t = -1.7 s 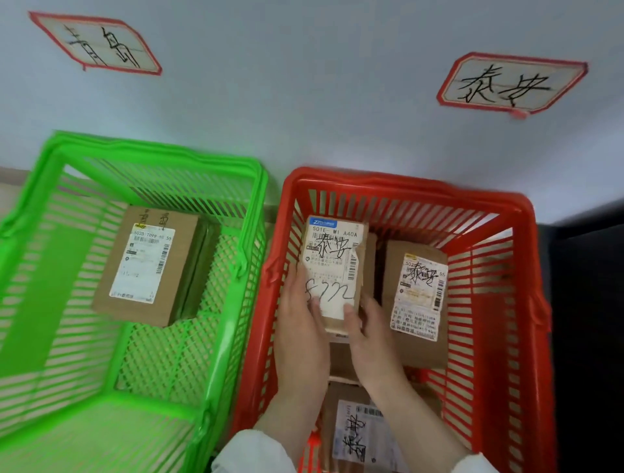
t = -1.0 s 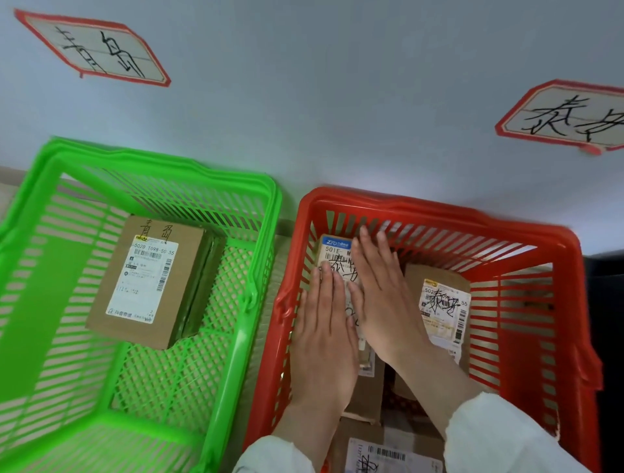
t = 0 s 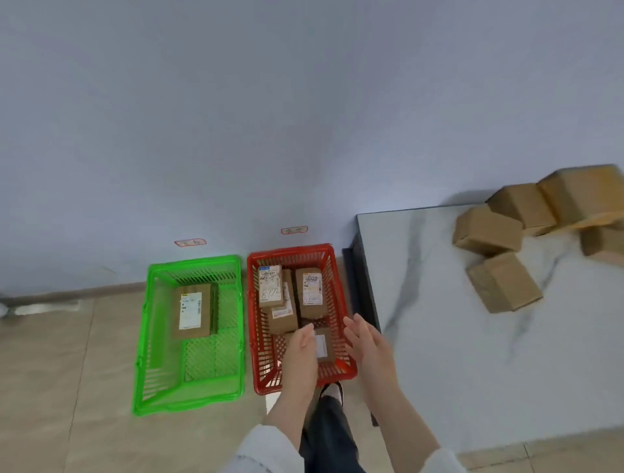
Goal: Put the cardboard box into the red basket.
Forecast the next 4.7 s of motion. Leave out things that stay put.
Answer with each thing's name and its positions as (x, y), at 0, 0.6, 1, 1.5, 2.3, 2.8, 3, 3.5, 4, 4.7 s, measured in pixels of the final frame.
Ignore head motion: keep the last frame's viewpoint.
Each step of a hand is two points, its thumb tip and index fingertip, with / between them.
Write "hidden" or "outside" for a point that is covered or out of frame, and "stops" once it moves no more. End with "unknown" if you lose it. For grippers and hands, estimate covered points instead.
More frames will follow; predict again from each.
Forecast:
cardboard box with white label and handwritten number: (504, 282) (504, 282) (504, 282) (504, 282) (504, 281) outside outside outside outside outside
left hand: (313, 331)/(318, 324) (598, 408)/(586, 387) outside (613, 294)/(588, 285) (495, 280)/(482, 283) outside/(594, 239) outside outside outside outside
right hand: (353, 318)/(345, 318) outside outside outside (514, 279)/(505, 279) outside outside outside outside outside

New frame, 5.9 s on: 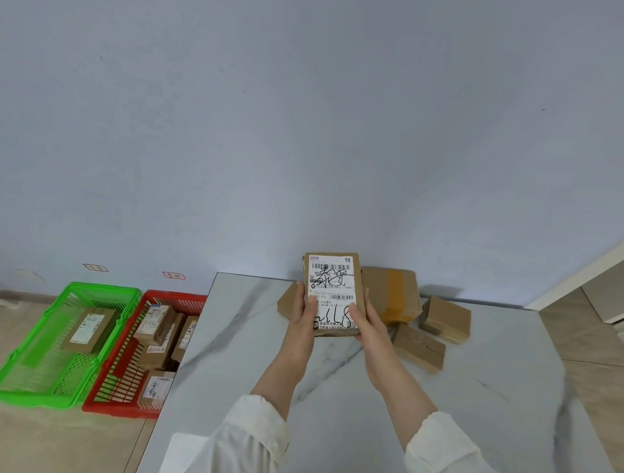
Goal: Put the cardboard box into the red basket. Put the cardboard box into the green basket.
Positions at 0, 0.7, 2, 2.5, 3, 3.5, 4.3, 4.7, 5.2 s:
cardboard box with white label and handwritten number: (332, 294) (219, 336) (85, 322) (180, 321) (185, 321) stops
left hand: (315, 294)/(305, 277) (198, 342)/(190, 328) (67, 327)/(70, 320) (169, 322)/(171, 315) (186, 318)/(185, 304) (191, 318)/(196, 306) (118, 311)/(129, 310) (79, 364)/(98, 369) (186, 447)/(208, 440)
right hand: (345, 304)/(359, 285) (236, 341)/(250, 317) (94, 324)/(104, 327) (184, 326)/(192, 322) (186, 319)/(198, 308) (191, 317)/(203, 309) (130, 317)/(138, 312) (95, 374)/(87, 368) outside

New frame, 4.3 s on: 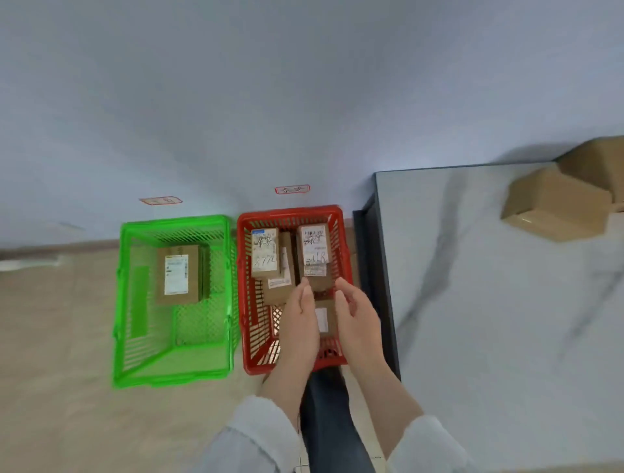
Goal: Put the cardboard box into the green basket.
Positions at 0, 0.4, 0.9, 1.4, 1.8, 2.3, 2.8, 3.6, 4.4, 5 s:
left hand: (309, 287)/(312, 276) (404, 448)/(405, 425) outside outside outside outside outside outside outside outside
right hand: (336, 293)/(334, 278) outside outside outside outside outside outside outside outside outside

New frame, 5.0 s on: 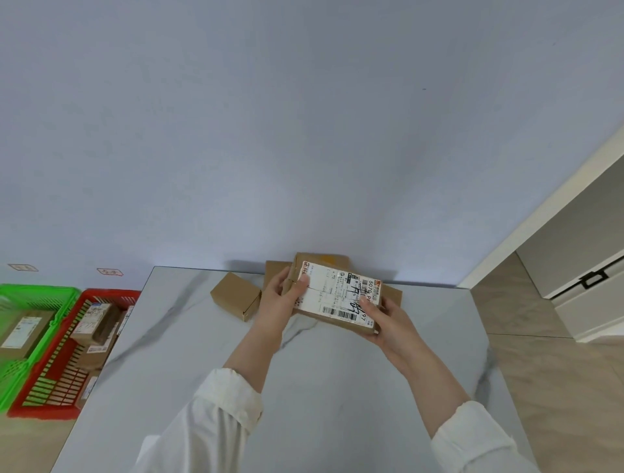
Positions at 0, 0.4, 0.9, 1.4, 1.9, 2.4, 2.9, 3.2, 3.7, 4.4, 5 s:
oblong cardboard box with orange-logo label: (337, 295) (335, 320) (337, 276) (342, 276) (340, 274) (252, 303) outside outside outside outside outside
left hand: (309, 278)/(299, 269) (328, 305)/(326, 289) (326, 277)/(321, 274) (327, 285)/(314, 267) (325, 281)/(312, 264) (236, 316)/(228, 299) outside outside outside outside outside
right hand: (356, 301)/(354, 293) (354, 303)/(350, 283) (348, 289)/(359, 271) (359, 286)/(364, 267) (356, 285)/(360, 265) (269, 308)/(269, 287) outside outside outside outside outside/(8, 318)

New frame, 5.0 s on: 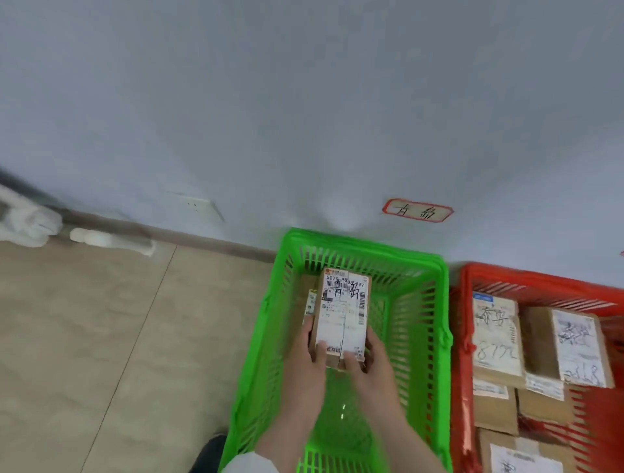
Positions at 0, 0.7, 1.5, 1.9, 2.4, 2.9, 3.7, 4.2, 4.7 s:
oblong cardboard box with orange-logo label: (342, 317) (325, 307) stops
left hand: (321, 337)/(311, 309) (318, 316)/(317, 290) (336, 315)/(327, 282) unknown
right hand: (343, 353)/(356, 322) (329, 295)/(337, 273) (344, 299)/(367, 270) unknown

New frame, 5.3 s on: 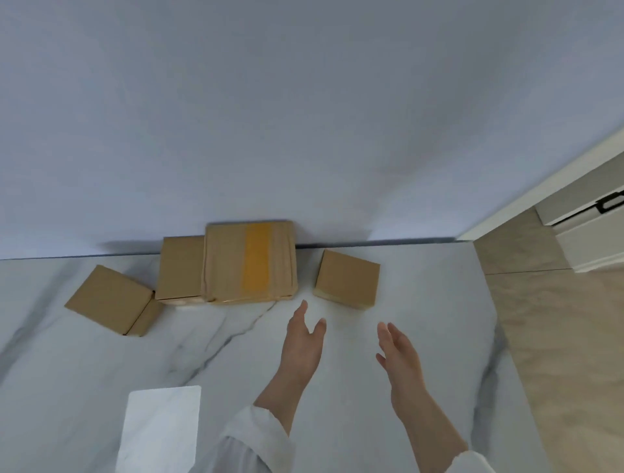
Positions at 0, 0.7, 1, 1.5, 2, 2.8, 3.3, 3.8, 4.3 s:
thick cardboard box with QR-code label: (347, 279) (367, 302) (361, 345) outside outside outside hidden outside outside
left hand: (321, 315)/(305, 297) (351, 306)/(327, 295) (353, 361)/(312, 314) outside outside outside unknown
right hand: (378, 324)/(385, 320) (387, 321)/(386, 314) (396, 349)/(395, 337) outside outside outside unknown

